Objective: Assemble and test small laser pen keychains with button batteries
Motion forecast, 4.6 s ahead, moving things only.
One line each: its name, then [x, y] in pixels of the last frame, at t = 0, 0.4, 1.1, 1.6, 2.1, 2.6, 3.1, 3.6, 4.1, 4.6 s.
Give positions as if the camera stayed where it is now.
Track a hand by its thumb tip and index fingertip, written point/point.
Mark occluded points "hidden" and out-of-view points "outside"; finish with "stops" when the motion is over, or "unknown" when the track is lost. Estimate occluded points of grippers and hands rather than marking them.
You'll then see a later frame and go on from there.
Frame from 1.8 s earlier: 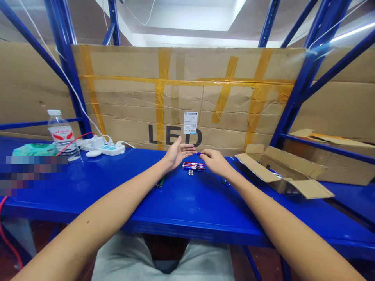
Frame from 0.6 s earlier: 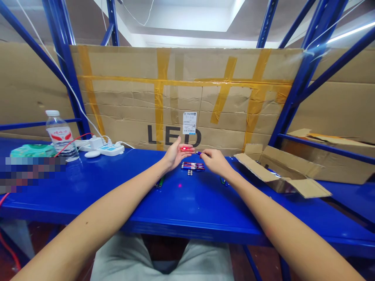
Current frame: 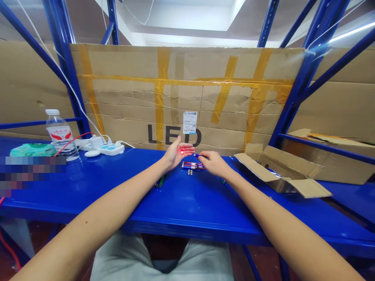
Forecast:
purple laser pen: [197, 155] [193, 156] [193, 157] [191, 162] stops
green laser pen: [161, 182] [161, 182] [161, 182] [161, 182] [161, 182] [161, 182] [161, 182] [161, 182] [175, 182] [213, 162]
left hand: [179, 134]/[193, 146] [195, 157]/[197, 157] [185, 158]/[189, 158] [184, 160]/[187, 160] [186, 160]/[189, 161] [186, 159]/[188, 160] [163, 169]/[165, 170] [164, 172]/[166, 172] [168, 177]/[169, 173] [190, 169]/[189, 169]
right hand: [199, 156]/[198, 163] [197, 158]/[193, 159] [201, 158]/[199, 158] [198, 162]/[197, 163] [199, 160]/[197, 163] [198, 159]/[196, 162] [183, 173]/[178, 173] [172, 181]/[162, 177] [170, 190]/[174, 189] [210, 163]/[213, 158]

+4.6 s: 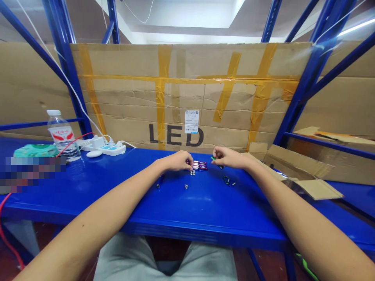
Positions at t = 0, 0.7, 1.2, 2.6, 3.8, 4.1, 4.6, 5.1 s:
green laser pen: [216, 162] [204, 166] [202, 168] [205, 171] [204, 168] stops
stack of button batteries: [191, 173] [191, 173] [189, 174] [190, 174] [191, 174] [191, 173] [198, 164] [198, 167]
left hand: [192, 169]/[192, 169] [185, 171]/[191, 171] [186, 171]/[187, 171] [187, 174]/[193, 175] [192, 169]/[192, 170] [189, 176]/[189, 177] [199, 163]/[201, 164] [195, 169]/[196, 169]
right hand: [213, 163]/[216, 158] [206, 171]/[202, 165] [202, 172]/[201, 168] [206, 178]/[201, 174] [206, 175]/[202, 170] [205, 176]/[202, 171] [202, 173]/[200, 169] [202, 172]/[202, 169]

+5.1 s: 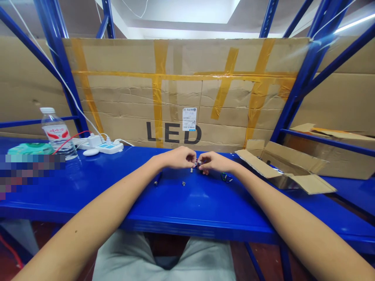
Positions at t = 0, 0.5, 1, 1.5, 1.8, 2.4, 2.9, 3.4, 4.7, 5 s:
green laser pen: [199, 164] [198, 162] [198, 153] [199, 154] [201, 155] [199, 154] [203, 155] stops
left hand: [193, 166]/[193, 166] [189, 170]/[191, 171] [192, 156]/[194, 156] [194, 156]/[195, 158] [196, 157]/[196, 158] [195, 155]/[195, 157] [196, 155]/[196, 157] [197, 157]/[197, 159] [197, 156]/[198, 159] [199, 157]/[200, 160]
right hand: [199, 170]/[200, 166] [198, 168]/[196, 167] [198, 158]/[194, 156] [200, 154]/[199, 159] [200, 158]/[200, 153] [198, 155]/[196, 157] [201, 156]/[201, 157] [199, 156]/[204, 161] stops

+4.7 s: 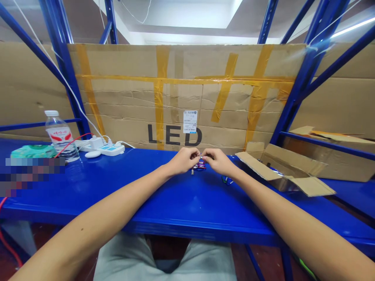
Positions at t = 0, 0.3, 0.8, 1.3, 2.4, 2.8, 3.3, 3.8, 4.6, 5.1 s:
green laser pen: [203, 157] [204, 157] [204, 159] [200, 161] [200, 159] [194, 151] [196, 154] [192, 154] [195, 152] [196, 154]
small pen end cap: [224, 180] [224, 180] [224, 180] [224, 180] [215, 175] [210, 160] [201, 155] [196, 156] [200, 153] hidden
left hand: [198, 158]/[199, 161] [201, 160]/[201, 162] [206, 170]/[207, 152] [202, 170]/[202, 154] [204, 170]/[203, 153] [201, 158]/[196, 143] [200, 153]/[199, 156] [196, 155]/[195, 155] [199, 154]/[196, 153] [203, 158]/[199, 152]
right hand: [203, 158]/[203, 162] [202, 159]/[206, 162] [199, 151]/[200, 154] [198, 152]/[200, 158] [217, 180]/[219, 180] [209, 164]/[209, 166] [200, 160]/[199, 157] [195, 163]/[187, 154] [199, 155]/[194, 154] [202, 154]/[198, 151]

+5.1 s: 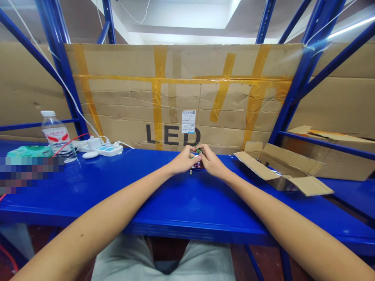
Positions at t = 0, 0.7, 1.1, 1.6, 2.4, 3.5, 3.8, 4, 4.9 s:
left hand: [201, 158]/[197, 152] [193, 152]/[192, 151] [192, 150]/[193, 150] [181, 137]/[191, 145] [173, 134]/[189, 143] [174, 139]/[188, 143] stops
right hand: [200, 154]/[196, 151] [202, 152]/[200, 150] [197, 158]/[198, 159] [200, 156]/[202, 161] stops

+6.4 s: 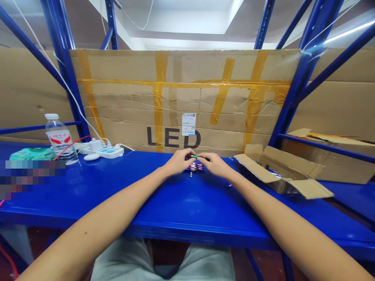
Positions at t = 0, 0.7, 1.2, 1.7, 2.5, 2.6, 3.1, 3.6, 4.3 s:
blue laser pen: hidden hidden hidden [157, 183] [157, 183] [157, 183] [157, 183] [183, 171] [214, 157]
left hand: [195, 161]/[198, 158] [188, 155]/[189, 156] [192, 151]/[191, 151] [187, 156]/[187, 157] [186, 161]/[186, 162] [187, 161]/[187, 162] [180, 159]/[180, 160] [161, 177]/[163, 174] [199, 187]/[197, 185]
right hand: [198, 159]/[194, 160] [204, 156]/[202, 157] [202, 155]/[201, 151] [200, 160]/[199, 161] [199, 161]/[197, 164] [199, 161]/[197, 164] [200, 159]/[197, 160] [152, 190]/[154, 186] [213, 160]/[214, 153]

